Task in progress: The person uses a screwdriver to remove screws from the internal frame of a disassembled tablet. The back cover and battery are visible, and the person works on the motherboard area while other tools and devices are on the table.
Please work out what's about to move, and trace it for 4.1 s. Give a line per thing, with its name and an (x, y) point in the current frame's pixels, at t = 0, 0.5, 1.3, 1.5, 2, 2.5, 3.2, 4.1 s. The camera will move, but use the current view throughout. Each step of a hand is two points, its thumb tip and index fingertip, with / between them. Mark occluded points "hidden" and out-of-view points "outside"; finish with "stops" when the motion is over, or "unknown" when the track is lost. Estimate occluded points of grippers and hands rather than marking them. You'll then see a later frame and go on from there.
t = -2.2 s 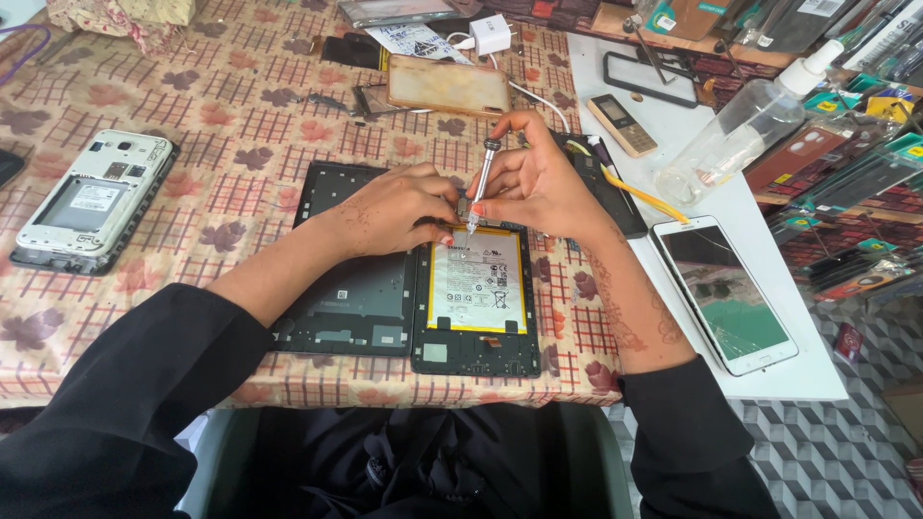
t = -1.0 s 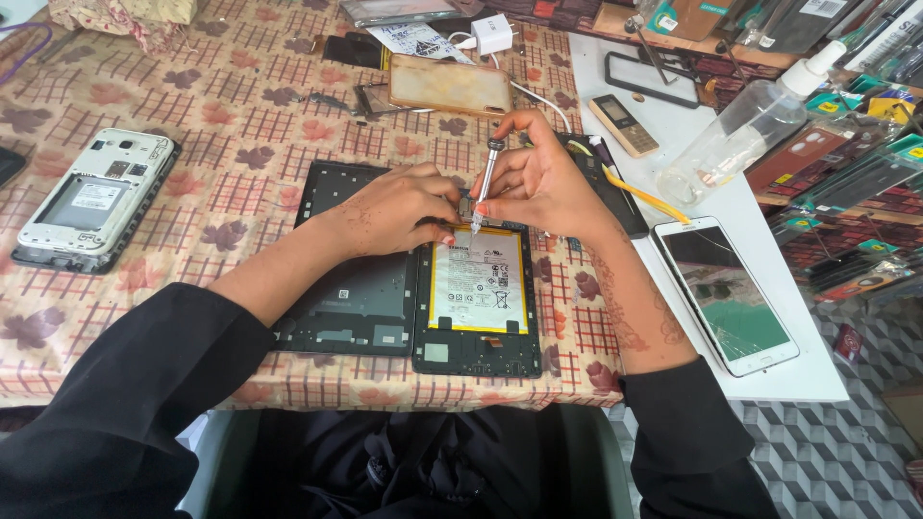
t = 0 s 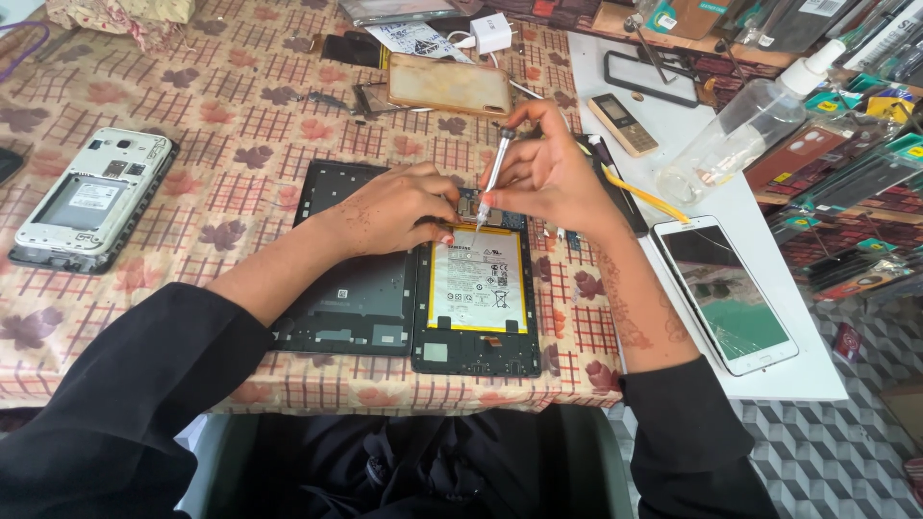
silver precision screwdriver: (492, 179) (484, 186) (484, 186) (485, 185) (498, 175) (527, 149) (529, 154) (528, 172)
right hand: (491, 198)/(509, 127) (484, 209)/(494, 137) (483, 208)/(496, 137) (484, 206)/(497, 135) (494, 190)/(517, 121) (524, 155)/(561, 101) (528, 152)/(566, 112) (526, 172)/(552, 121)

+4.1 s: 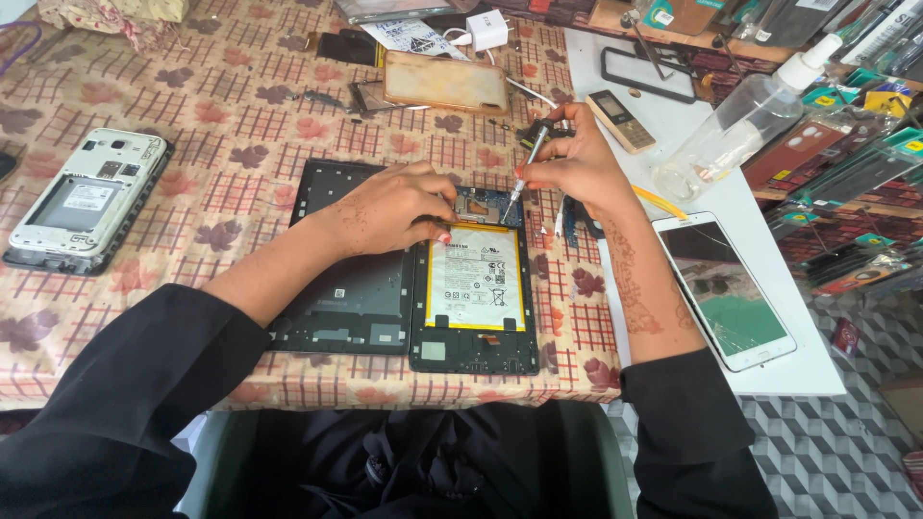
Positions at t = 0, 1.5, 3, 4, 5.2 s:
left hand: (443, 243)/(449, 226) (442, 244)/(450, 226) (444, 242)/(448, 227) (441, 242)/(447, 227) (392, 184)/(396, 174)
right hand: (523, 170)/(548, 119) (522, 172)/(550, 117) (499, 192)/(522, 136) (530, 160)/(557, 138) (518, 171)/(544, 128)

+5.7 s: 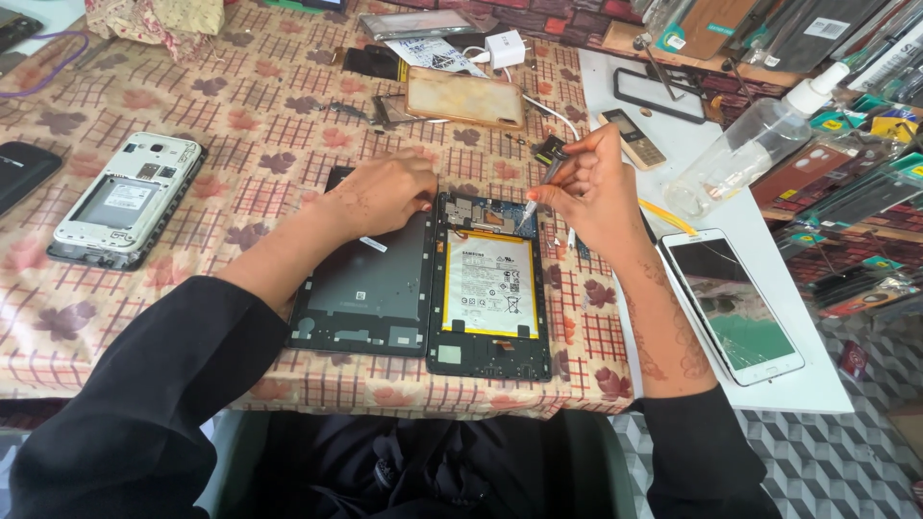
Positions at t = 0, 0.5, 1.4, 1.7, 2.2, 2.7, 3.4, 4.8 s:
silver precision screwdriver: (541, 189) (540, 188) (543, 175) (542, 177) (534, 188) (517, 206) (516, 204) (518, 306)
left hand: (425, 206)/(427, 195) (406, 209)/(423, 188) (478, 270)/(482, 256) (479, 270)/(482, 252) (472, 259)/(475, 251) (470, 260)/(473, 249) (452, 225)/(458, 209) (300, 66)/(263, 28)
right hand: (532, 188)/(574, 151) (541, 183)/(572, 151) (536, 179)/(576, 130) (537, 177)/(578, 128) (530, 196)/(566, 142) (511, 213)/(543, 158) (512, 210)/(544, 152) (531, 283)/(547, 250)

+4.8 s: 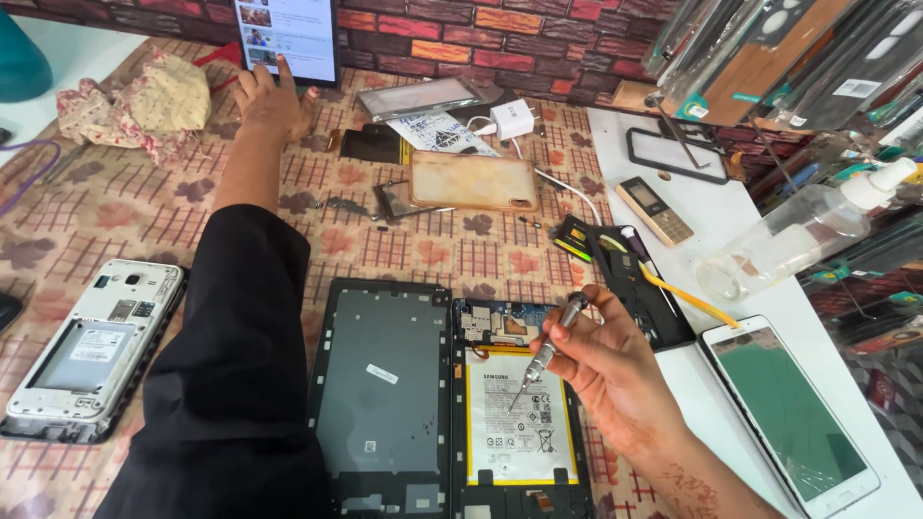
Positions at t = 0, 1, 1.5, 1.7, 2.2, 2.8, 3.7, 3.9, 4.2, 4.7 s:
silver precision screwdriver: (547, 352) (569, 220) (574, 209) (571, 206) (565, 209) (566, 210) (563, 212) (564, 212) (567, 212) (559, 216)
left hand: (314, 88)/(277, 50) (468, 266)/(501, 260) (459, 262)/(494, 260) (458, 261)/(495, 255) stops
right hand: (561, 330)/(576, 292) (568, 222)/(613, 200) (569, 213)/(621, 182) (566, 209)/(619, 178) (557, 214)/(609, 182) (558, 213)/(612, 181) (555, 216)/(611, 182) (557, 216)/(612, 180) (555, 215)/(610, 185) (545, 224)/(598, 190)

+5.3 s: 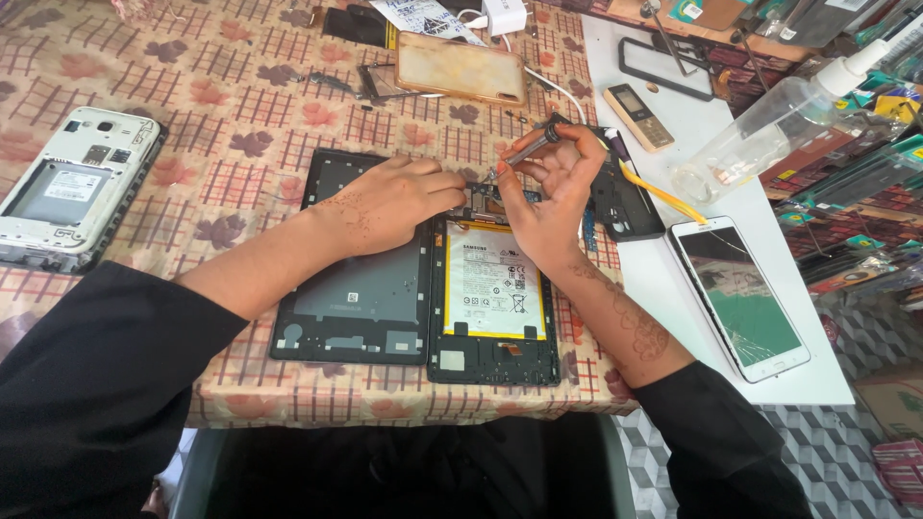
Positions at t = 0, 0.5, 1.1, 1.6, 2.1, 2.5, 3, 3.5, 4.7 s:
left hand: (416, 208)/(459, 198) (415, 209)/(459, 198) (415, 208)/(468, 192) (410, 207)/(463, 194) (411, 208)/(462, 194) (410, 209)/(461, 195) (412, 208)/(459, 195) (422, 209)/(449, 204) (417, 199)/(419, 187)
right hand: (504, 166)/(556, 128) (501, 166)/(555, 128) (500, 167)/(549, 127) (505, 167)/(556, 127) (499, 167)/(549, 126) (499, 166)/(549, 125) (491, 165)/(535, 118) (484, 168)/(536, 123) (494, 166)/(534, 123)

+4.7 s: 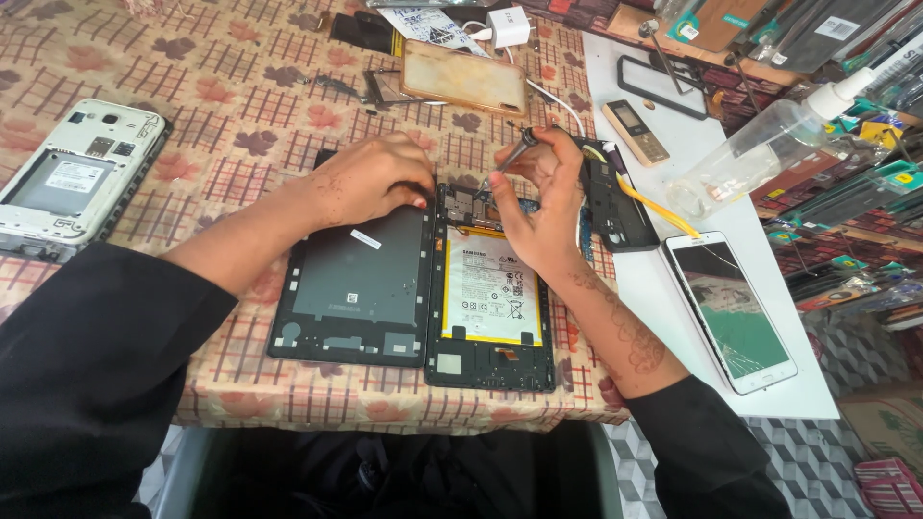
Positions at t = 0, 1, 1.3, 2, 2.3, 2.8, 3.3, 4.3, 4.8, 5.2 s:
silver precision screwdriver: (503, 164) (504, 163) (503, 163) (507, 161) (514, 160) (503, 198) (499, 197) (494, 174) (506, 166) (512, 161)
left hand: (421, 205)/(423, 192) (471, 250)/(472, 239) (430, 216)/(451, 217) (426, 221)/(447, 220) (427, 222)/(447, 219) (422, 216)/(433, 219) (419, 211)/(430, 213) (415, 213)/(413, 220) (412, 208)/(404, 217) (415, 216)/(411, 221)
right hand: (497, 175)/(539, 135) (497, 170)/(534, 130) (496, 173)/(535, 133) (492, 170)/(542, 126) (500, 168)/(550, 127) (490, 197)/(533, 144) (486, 198)/(528, 146) (486, 178)/(536, 136) (501, 167)/(554, 134) (512, 160)/(564, 130)

